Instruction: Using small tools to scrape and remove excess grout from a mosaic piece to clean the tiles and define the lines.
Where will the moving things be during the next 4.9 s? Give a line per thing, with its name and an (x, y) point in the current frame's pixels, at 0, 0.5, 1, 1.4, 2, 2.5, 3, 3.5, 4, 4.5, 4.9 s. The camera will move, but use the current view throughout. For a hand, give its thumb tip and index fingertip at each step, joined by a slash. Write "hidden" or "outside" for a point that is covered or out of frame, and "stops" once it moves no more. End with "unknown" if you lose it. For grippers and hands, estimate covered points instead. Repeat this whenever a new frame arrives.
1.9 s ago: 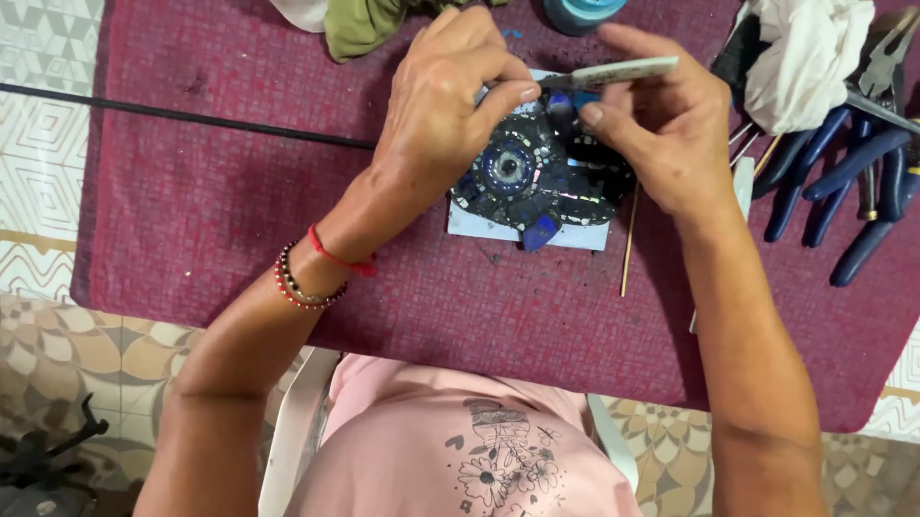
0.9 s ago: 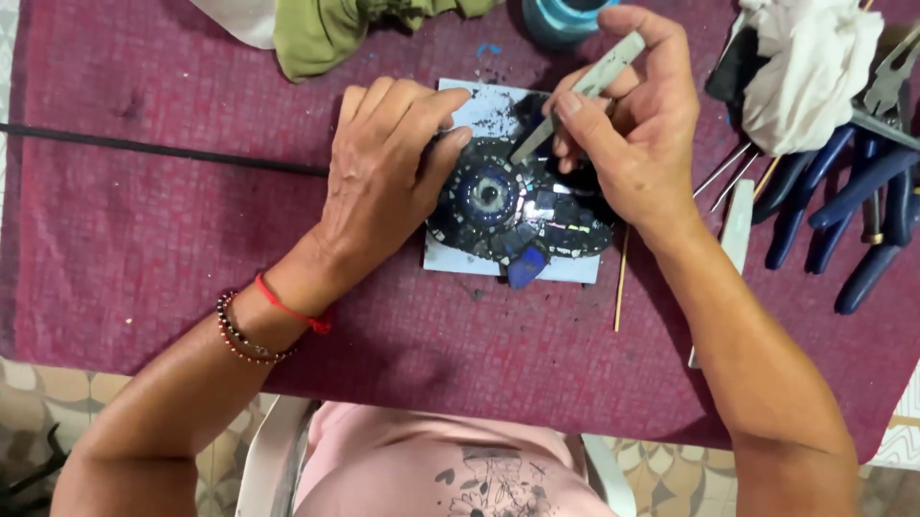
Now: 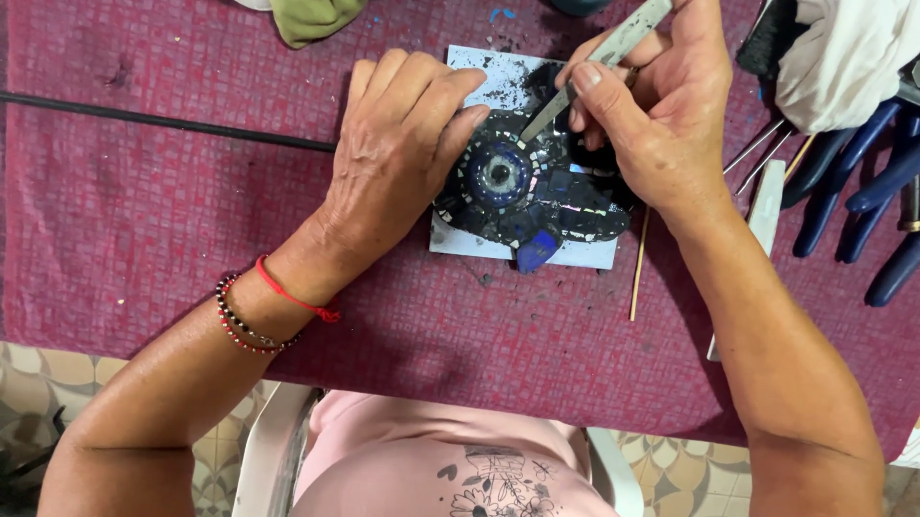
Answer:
flat metal scraper tool: (595, 66) (594, 68) (595, 67) (599, 69) (642, 81) (617, 124) stops
left hand: (486, 103)/(477, 84) (488, 102)/(479, 82) (483, 99)/(477, 80) (482, 99)/(479, 80) (511, 158)/(521, 98) (510, 192)/(513, 89) (509, 193)/(518, 96) (511, 197)/(520, 102) (508, 193)/(521, 102) stops
right hand: (577, 60)/(630, 17) (581, 59)/(629, 17) (584, 59)/(633, 16) (587, 59)/(635, 20) (649, 59)/(692, 41) (624, 111)/(674, 103) (623, 104)/(668, 99) (622, 104)/(672, 99) (619, 108)/(672, 102) (624, 105)/(674, 100) (617, 108)/(669, 106)

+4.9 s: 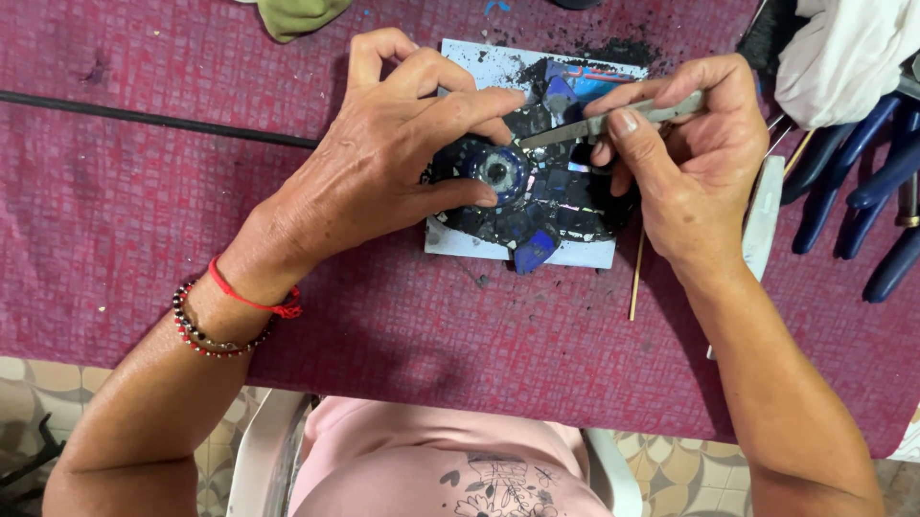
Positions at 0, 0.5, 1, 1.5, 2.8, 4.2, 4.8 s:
flat metal scraper tool: (611, 122) (614, 121) (619, 129) (620, 132) (616, 151) (597, 171) (584, 180)
right hand: (617, 105)/(670, 102) (620, 105)/(673, 99) (626, 110)/(680, 111) (628, 113)/(682, 116) (622, 127)/(674, 127) (598, 153)/(630, 151) (580, 165)/(607, 172)

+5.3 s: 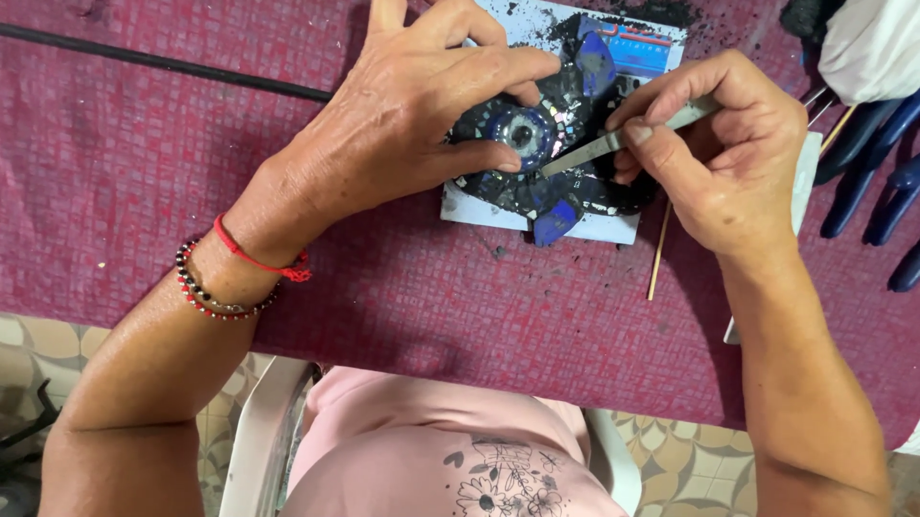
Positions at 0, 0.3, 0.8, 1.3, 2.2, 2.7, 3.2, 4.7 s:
flat metal scraper tool: (627, 136) (639, 133) (621, 143) (615, 144) (624, 189) (623, 188) (615, 188) (601, 168)
left hand: (532, 165)/(548, 68) (532, 166)/(549, 67) (529, 166)/(546, 69) (531, 159)/(552, 71) (499, 122)/(526, 95) (492, 121)/(525, 99) (499, 125)/(527, 101) (498, 127)/(525, 104)
right hand: (629, 116)/(661, 121) (643, 112)/(677, 110) (617, 125)/(650, 127) (611, 134)/(651, 107) (612, 189)/(625, 198) (608, 182)/(620, 194) (599, 183)/(607, 197) (612, 159)/(609, 182)

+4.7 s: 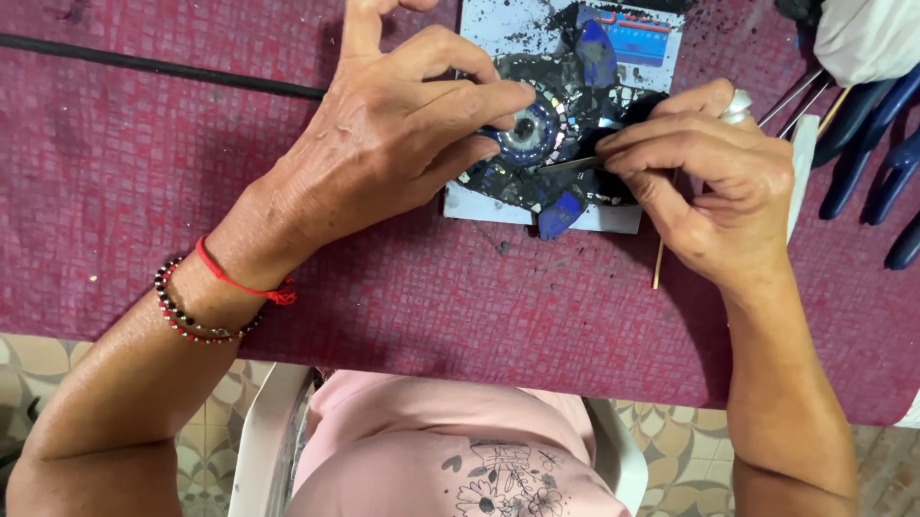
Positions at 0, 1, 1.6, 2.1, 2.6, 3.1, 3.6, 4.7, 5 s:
flat metal scraper tool: (604, 159) (597, 158) (584, 176) (562, 197) (551, 209) (531, 202) (527, 201) (533, 224) (530, 219)
left hand: (499, 121)/(527, 97) (501, 120)/(525, 99) (473, 92)/(514, 117) (463, 84)/(514, 116) (460, 88)/(505, 114) (472, 90)/(501, 111) (489, 106)/(497, 123) (484, 116)/(504, 102) (489, 117)/(504, 103)
right hand: (615, 149)/(613, 174) (609, 151)/(604, 168) (595, 176)/(581, 166) (559, 200)/(548, 188) (558, 223)/(547, 211) (539, 223)/(529, 211) (534, 215)/(525, 207) (538, 238)/(530, 233) (539, 230)/(528, 227)

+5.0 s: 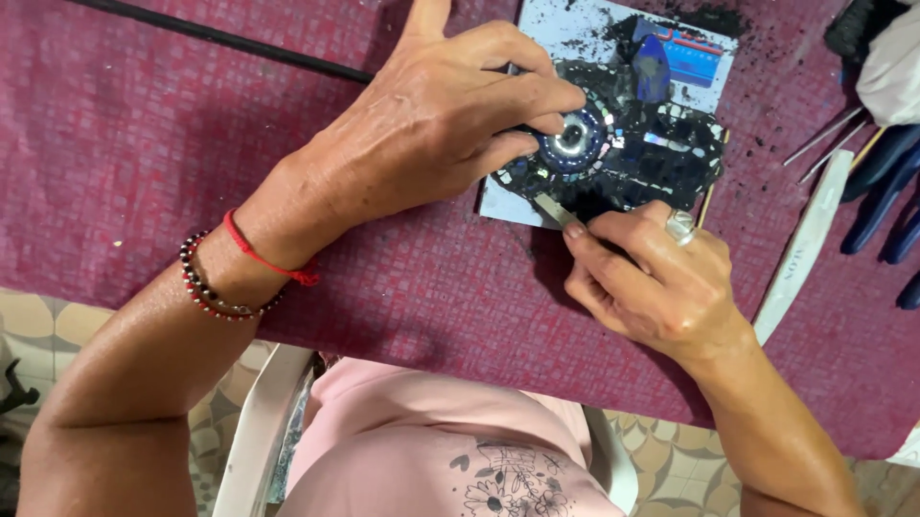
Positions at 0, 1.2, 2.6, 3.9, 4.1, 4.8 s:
flat metal scraper tool: (574, 225) (555, 219) (563, 211) (586, 215) (575, 216) (585, 222)
left hand: (549, 119)/(571, 107) (548, 110)/(555, 124) (547, 105)/(557, 127) (532, 103)/(559, 116) stops
right hand: (581, 236)/(570, 233) (559, 239)/(552, 219) (569, 229)/(561, 214) (594, 227)/(584, 215) (581, 235)/(572, 217) (589, 245)/(583, 227)

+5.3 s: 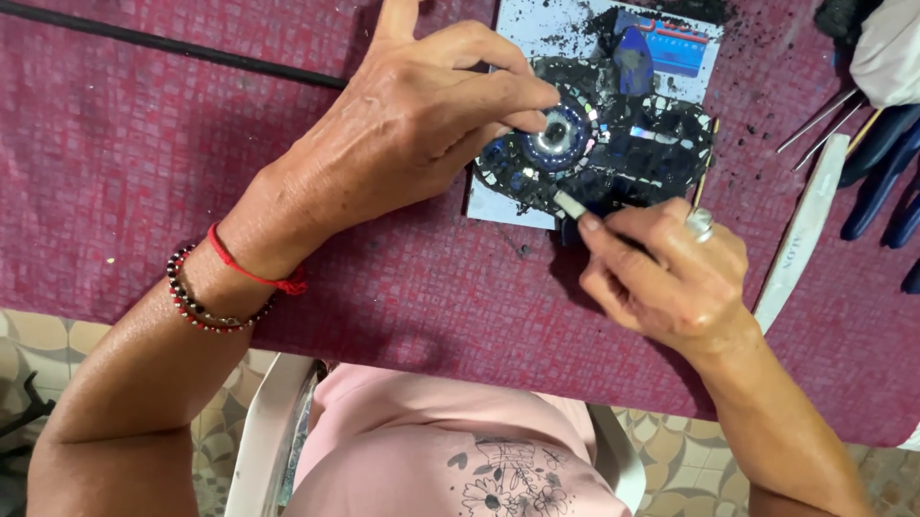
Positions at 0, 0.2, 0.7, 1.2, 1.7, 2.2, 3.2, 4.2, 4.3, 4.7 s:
flat metal scraper tool: (586, 218) (580, 224) (578, 210) (575, 197) (560, 198) (540, 183) (527, 180) (525, 161) (533, 162) (567, 182)
left hand: (525, 110)/(545, 111) (525, 110)/(547, 106) (527, 112)/(547, 106) (506, 103)/(535, 114) (531, 112)/(532, 129) (506, 106)/(546, 67) (507, 90)/(505, 62) (509, 93)/(510, 65) (511, 86)/(509, 66) (534, 145)/(502, 69)
right hand: (593, 236)/(584, 224) (593, 236)/(579, 227) (586, 232)/(573, 209) (592, 214)/(570, 199) (572, 221)/(560, 204) (550, 212)/(541, 193) (543, 217)/(529, 185) (549, 192)/(531, 163) (553, 197)/(542, 168) (574, 205)/(584, 184)

